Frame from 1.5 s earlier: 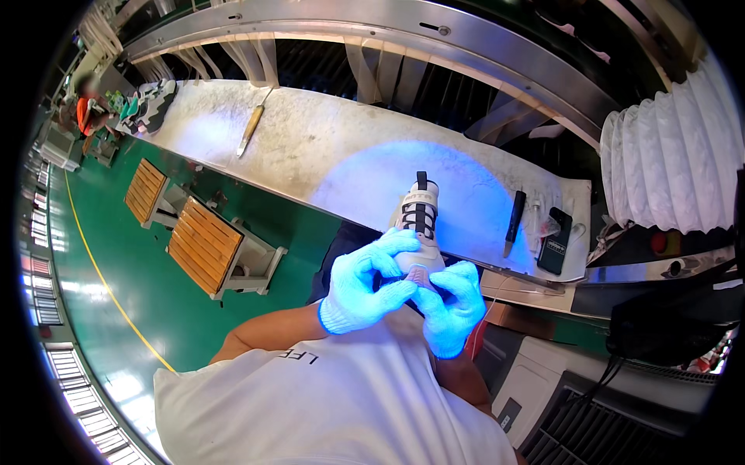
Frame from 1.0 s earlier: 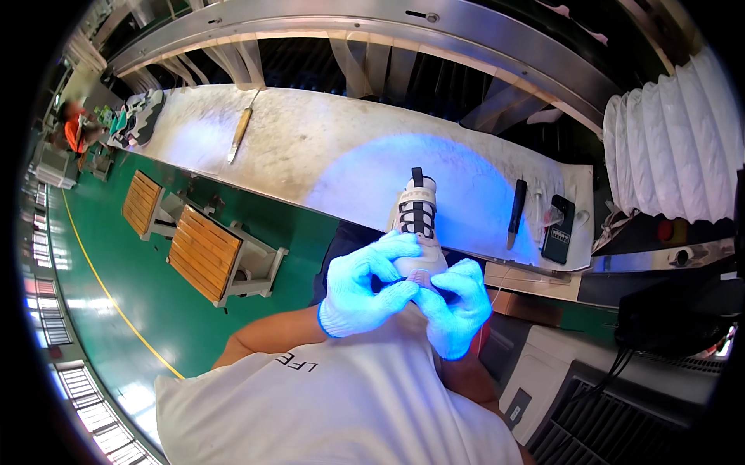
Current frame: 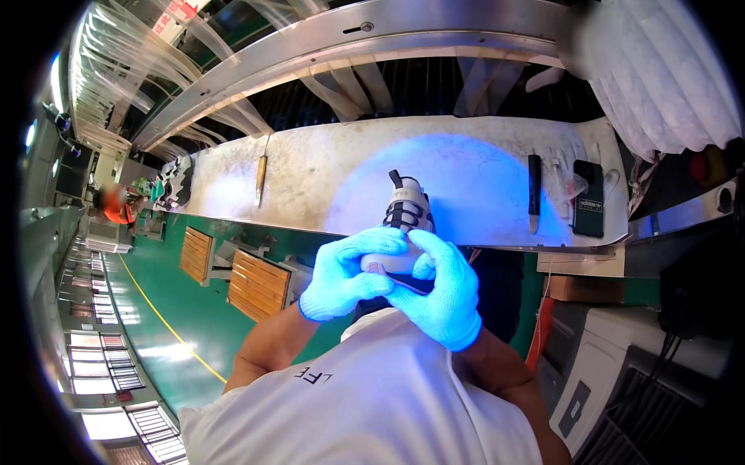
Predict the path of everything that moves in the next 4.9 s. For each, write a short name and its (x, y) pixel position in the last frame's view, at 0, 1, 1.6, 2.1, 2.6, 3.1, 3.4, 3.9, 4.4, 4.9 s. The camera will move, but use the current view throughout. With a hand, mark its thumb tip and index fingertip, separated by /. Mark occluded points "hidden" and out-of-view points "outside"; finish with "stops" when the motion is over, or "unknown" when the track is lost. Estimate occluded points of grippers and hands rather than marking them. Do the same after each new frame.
white and black sneaker: (405, 226) (393, 224) (385, 217) (384, 212) (376, 207) (400, 207) (400, 206) (393, 205) stops
left hand: (390, 285)/(397, 247) (366, 255)/(358, 225) (365, 247)/(354, 215) (356, 244)/(349, 215) (364, 232)/(351, 203) (374, 245)/(384, 196) (365, 241)/(386, 199) (356, 238)/(378, 203) (376, 238)/(372, 192) (391, 231)/(361, 201)
right hand: (377, 280)/(414, 232) (373, 270)/(403, 230) (374, 259)/(404, 230) (374, 255)/(397, 235) (361, 248)/(384, 209) (383, 248)/(415, 215) (388, 249)/(415, 235) (385, 243)/(413, 209) (378, 245)/(404, 205) (377, 246)/(401, 207)

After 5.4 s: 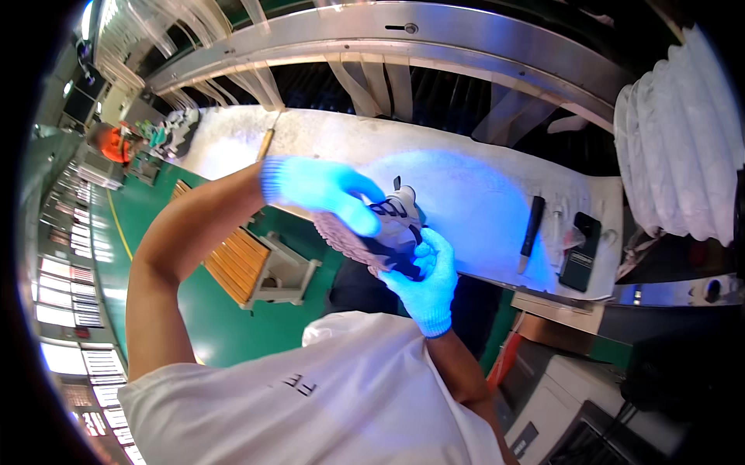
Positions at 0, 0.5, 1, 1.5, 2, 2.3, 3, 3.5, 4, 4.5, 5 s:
white and black sneaker: (382, 232) (415, 245) (380, 261) (395, 256) (407, 273) (401, 267) (399, 231) (398, 227) (401, 219) (399, 219) (391, 216)
left hand: (364, 236)/(377, 210) (411, 287)/(412, 247) (387, 310)/(364, 283) (392, 321)/(389, 302) (424, 336)/(414, 302) (418, 336)/(414, 293) (389, 263)/(389, 245) (392, 268)/(383, 243) (403, 265)/(396, 240) (415, 260)/(413, 220) (421, 263)/(422, 224)
right hand: (380, 271)/(421, 232) (419, 291)/(454, 256) (355, 298)/(396, 255) (383, 322)/(406, 269) (400, 339)/(428, 301) (396, 328)/(421, 295) (413, 280)/(434, 231) (411, 270)/(427, 235) (414, 260)/(428, 223) (412, 258)/(423, 222) (414, 237)/(423, 225)

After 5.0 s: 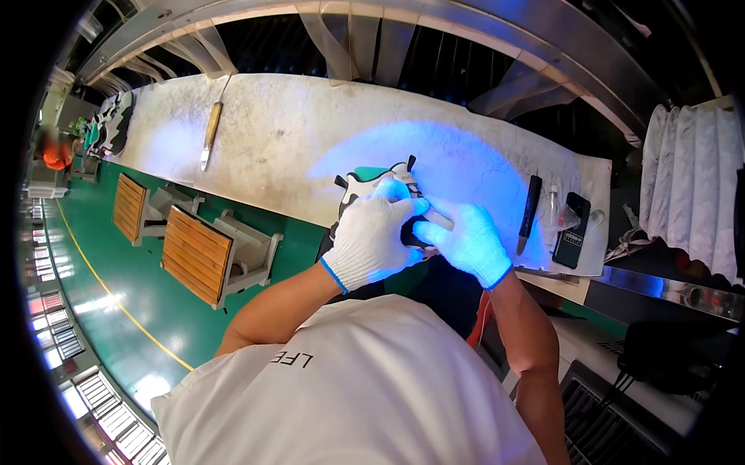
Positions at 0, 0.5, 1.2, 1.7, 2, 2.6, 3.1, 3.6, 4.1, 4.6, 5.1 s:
white and black sneaker: (384, 200) (397, 210) (492, 226) (490, 228) (491, 195) (429, 278) (405, 292) (408, 287) (402, 289) (402, 280) (401, 281)
left hand: (424, 253)/(423, 209) (359, 203)/(365, 164) (452, 241)/(466, 177) (449, 232)/(484, 181) (459, 219)/(437, 132) (429, 310)/(416, 228) (400, 304)/(400, 267) (400, 317)/(386, 266) (392, 318)/(382, 304) (397, 318)/(375, 293) (395, 319)/(373, 293)
right hand: (415, 224)/(419, 206) (462, 189)/(456, 182) (531, 273)/(539, 177) (518, 236)/(522, 174) (525, 221)/(534, 193) (420, 337)/(445, 311) (403, 339)/(419, 313) (408, 333)/(425, 298) (399, 332)/(414, 307) (400, 316)/(414, 298) (399, 315)/(415, 294)

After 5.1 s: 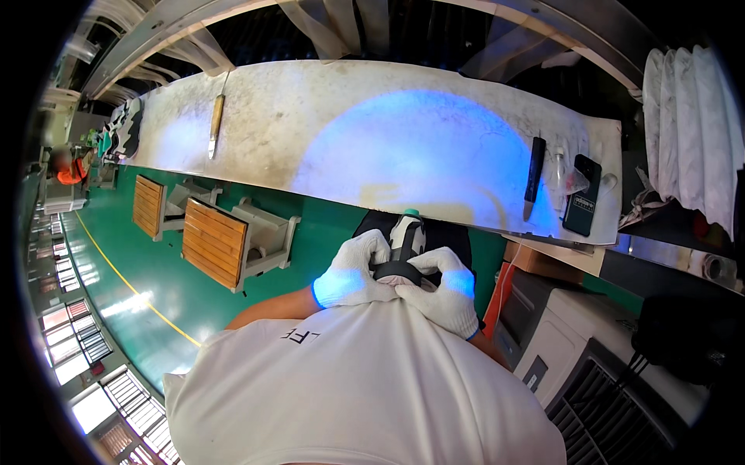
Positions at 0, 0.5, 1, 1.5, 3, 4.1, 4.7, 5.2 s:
white and black sneaker: (403, 250) (406, 274) (477, 221) (448, 234) (384, 197) (373, 195) (371, 185) (369, 182)
black-handled knife: (533, 177) (533, 177) (533, 177) (533, 177) (533, 177) (436, 161) (418, 163) (416, 170)
left hand: (398, 290)/(375, 263) (409, 326)/(416, 235) (464, 266)/(485, 195) (446, 281)/(461, 212) (379, 245)/(364, 180) (374, 246)/(346, 148) (380, 271)/(362, 138) (381, 260)/(366, 130)
right hand: (401, 285)/(416, 262) (403, 315)/(436, 233) (456, 276)/(508, 186) (432, 284)/(477, 199) (473, 181)/(496, 151) (483, 96)/(463, 108) (469, 96)/(444, 110) (480, 111)/(453, 128)

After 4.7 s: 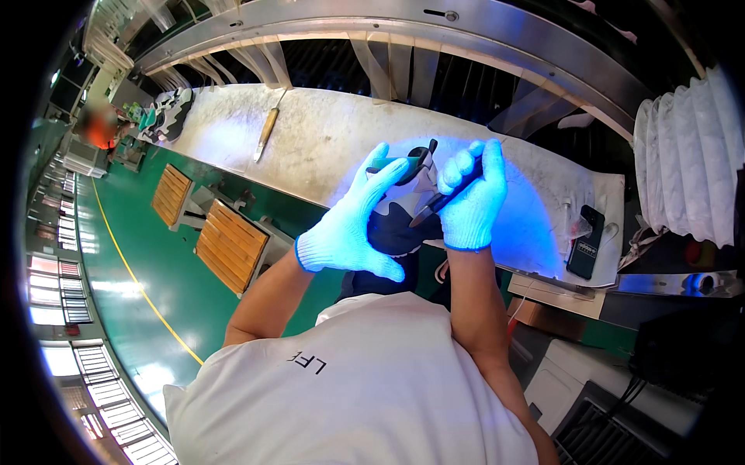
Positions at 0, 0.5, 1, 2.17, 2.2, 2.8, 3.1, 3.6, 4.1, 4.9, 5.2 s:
white and black sneaker: (407, 203) (406, 201) (409, 202) (393, 194) (396, 193) (522, 236) (517, 241) (465, 208) stops
black-handled knife: (448, 193) (447, 196) (451, 195) (447, 176) (449, 177) (569, 250) (570, 258) (526, 228) (528, 224) (528, 206) (553, 236)
left hand: (402, 282)/(407, 164) (404, 273)/(411, 157) (403, 265)/(413, 165) (393, 222)/(372, 153) (394, 222)/(375, 150) (500, 270)/(521, 212) (481, 256)/(509, 195) (430, 223)/(462, 180) (449, 235)/(489, 163) (457, 242)/(491, 175) (454, 242)/(492, 174)
right hand: (495, 142)/(474, 151) (502, 154)/(481, 164) (502, 157)/(480, 165) (455, 135)/(447, 156) (460, 135)/(452, 154) (547, 225)/(552, 206) (554, 234)/(556, 216) (509, 213)/(507, 190) (512, 206)/(511, 189) (577, 191)/(540, 198) (564, 208)/(547, 213)

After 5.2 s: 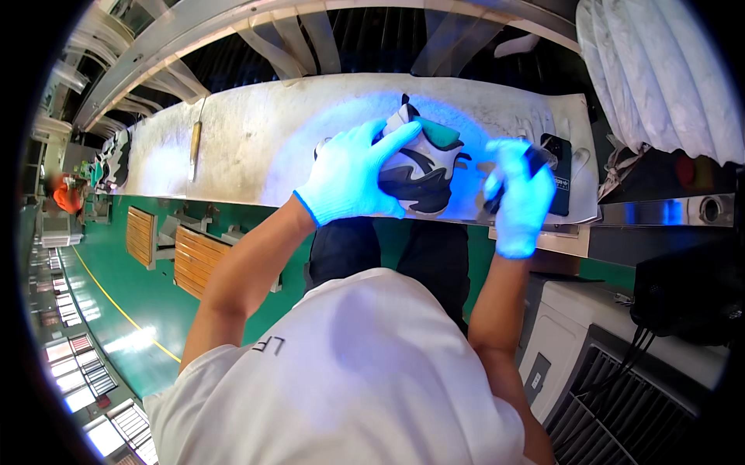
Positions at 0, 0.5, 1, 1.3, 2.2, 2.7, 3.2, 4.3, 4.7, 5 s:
white and black sneaker: (402, 163) (406, 162) (407, 164) (410, 166) (422, 213) (427, 213) (277, 152) (364, 155) (366, 158) (370, 161)
black-handled knife: (512, 178) (504, 196) stops
left hand: (397, 209)/(419, 123) (401, 206)/(422, 135) (395, 205)/(419, 141) (406, 201)/(423, 137) (426, 232)/(415, 178) (425, 230)/(421, 189) (233, 119)/(269, 85) (389, 205)/(332, 111) (390, 209)/(336, 112) (393, 211)/(340, 117)
right hand: (518, 144)/(499, 152) (413, 199)/(476, 157) (403, 200)/(441, 166) (422, 210)/(449, 169) (429, 276)/(444, 216) (432, 281)/(447, 220) (294, 232)/(312, 129) (365, 216)/(394, 145) (371, 215)/(397, 147) (384, 217)/(404, 154)

